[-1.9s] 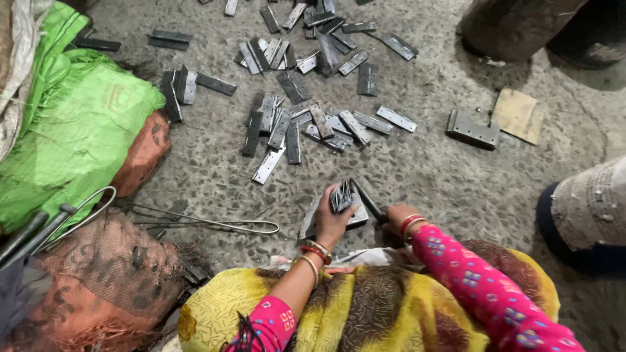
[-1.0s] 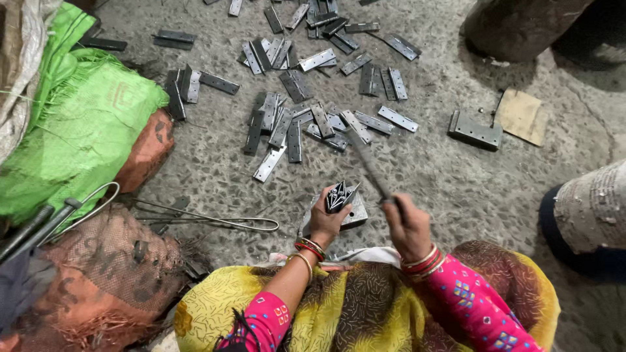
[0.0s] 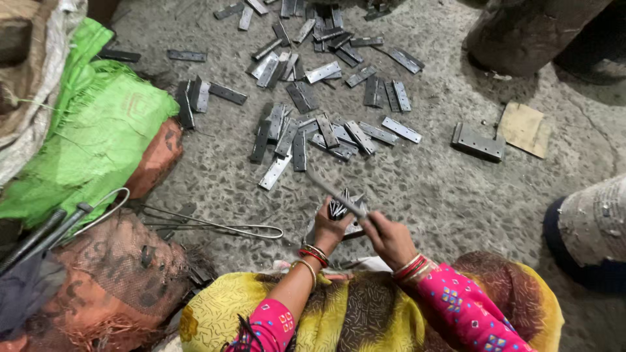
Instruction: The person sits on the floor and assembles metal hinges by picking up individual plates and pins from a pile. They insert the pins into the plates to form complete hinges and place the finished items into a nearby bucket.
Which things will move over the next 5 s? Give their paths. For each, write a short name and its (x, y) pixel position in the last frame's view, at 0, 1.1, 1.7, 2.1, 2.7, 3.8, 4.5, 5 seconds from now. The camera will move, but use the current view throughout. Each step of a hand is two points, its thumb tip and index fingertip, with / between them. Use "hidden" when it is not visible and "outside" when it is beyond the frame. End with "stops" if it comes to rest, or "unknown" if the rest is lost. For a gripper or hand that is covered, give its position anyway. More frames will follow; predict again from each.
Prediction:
dark metal rod: (340, 199) (354, 192) (380, 218) (375, 214) (365, 205) stops
bundle of steel hinges: (341, 207) (339, 201) (339, 204) (362, 201) hidden hidden hidden hidden
stack of steel hinges: hidden hidden hidden hidden hidden hidden (257, 174) (214, 181)
left hand: (353, 212)/(342, 194) (352, 212)/(343, 199) (345, 198)/(344, 196) (348, 181)/(366, 182) (306, 176)/(315, 172) (308, 177)/(308, 174) (231, 163)/(244, 163) (205, 168)/(206, 155)
right hand: (364, 224)/(368, 220) (373, 211)/(381, 215) (376, 210)/(379, 210) (385, 215)/(376, 215) (538, 136)/(532, 134) (353, 193)/(361, 183) (313, 160)/(314, 176) (267, 172)/(292, 168)

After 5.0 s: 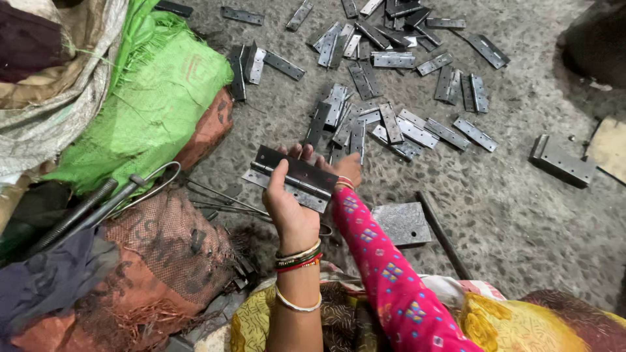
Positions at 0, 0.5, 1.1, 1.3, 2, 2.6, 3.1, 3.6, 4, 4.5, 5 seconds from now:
dark metal rod: (442, 235) (442, 235) (442, 235) (442, 235) (442, 235) (442, 235) (442, 235) (442, 235) (442, 235) (444, 219) (445, 206)
stack of steel hinges: (291, 179) (330, 189) (356, 195) (360, 192) (352, 184) (364, 194) (367, 199) (376, 192) (378, 195) (362, 193) (361, 186)
grey steel hinge: (345, 127) (413, 169) (389, 185) hidden hidden hidden hidden hidden hidden hidden hidden
brownish steel hinge: (390, 123) (390, 123) (390, 123) (390, 123) (410, 125) (398, 223) (410, 213) (408, 201) (411, 208) (403, 219) (411, 218)
left hand: (285, 163)/(285, 147) (336, 173)/(333, 167) (365, 170)/(363, 181) (366, 174)/(368, 169) (356, 167)/(357, 164) (366, 181)/(367, 179) (375, 180)/(376, 185) (394, 185)/(389, 184) (390, 186)/(386, 184) (371, 178)/(369, 178) (366, 175)/(370, 176)
right hand: (323, 163)/(349, 162) (401, 190)/(411, 186) (416, 183)/(407, 187) (415, 149)/(415, 159) (410, 135)/(419, 136) (407, 214)/(409, 224) (409, 212)/(408, 223) (414, 210)/(406, 214) (416, 207)/(406, 208) (422, 226)/(416, 206) (447, 218)/(457, 220)

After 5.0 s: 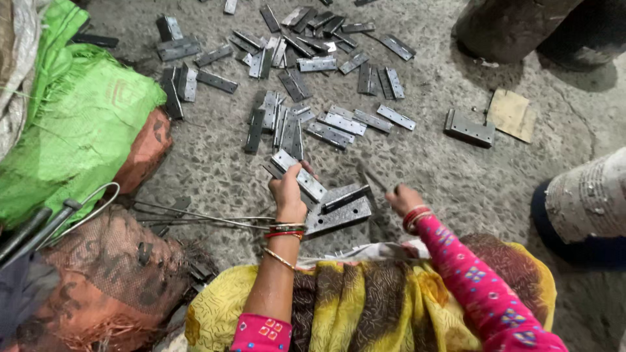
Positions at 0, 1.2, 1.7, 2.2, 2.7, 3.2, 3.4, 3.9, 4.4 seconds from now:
dark steel hinge: (330, 135) (330, 135) (330, 135) (330, 135) (330, 135) (324, 137) (321, 139) (353, 194) (361, 162)
left hand: (300, 167)/(303, 167) (298, 165)/(303, 166) (300, 164)/(306, 164) (298, 166)/(302, 165) (299, 155)/(304, 157) (286, 153)/(294, 147) (291, 157)/(290, 152) (292, 161)/(299, 164) (293, 163)/(299, 164)
right hand: (386, 196)/(395, 197) (354, 207)/(353, 182) (364, 192)/(365, 193) (357, 204)/(363, 203) (344, 152)/(349, 157) (337, 143)/(337, 136) (334, 142)/(335, 139) (353, 210)/(362, 200) (366, 178)/(361, 188)

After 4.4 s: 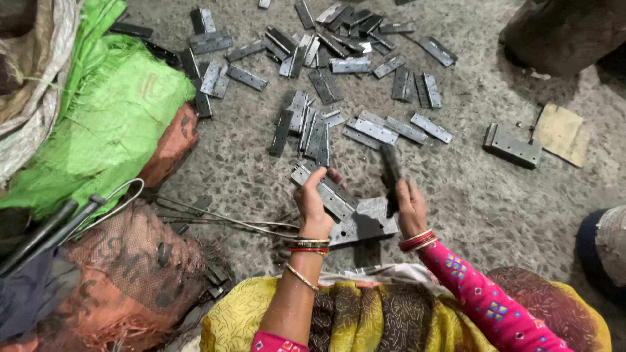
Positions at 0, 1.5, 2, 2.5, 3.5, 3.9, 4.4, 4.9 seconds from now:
stack of steel hinges: (324, 193) (331, 181) (325, 182) (324, 179) (336, 184) (331, 187) (333, 183) (334, 188)
shiny steel hinge: (373, 131) (373, 131) (364, 127) (342, 145) hidden hidden hidden hidden
grey steel hinge: (406, 130) (406, 130) (406, 130) (406, 130) (406, 130) (406, 130) (401, 137) (395, 139)
left hand: (321, 171)/(327, 172) (330, 167)/(333, 162) (320, 165)/(331, 160) (311, 158)/(326, 160) (305, 158)/(335, 164) (328, 170)/(337, 170) (332, 170)/(336, 165) (331, 167)/(340, 170)
right hand: (396, 189)/(388, 198) (383, 148)/(389, 147) (371, 143)/(375, 142) (370, 137)/(365, 139) (385, 127)/(386, 126) (368, 164)/(367, 156) (409, 148)/(410, 141) (404, 141)/(405, 138)

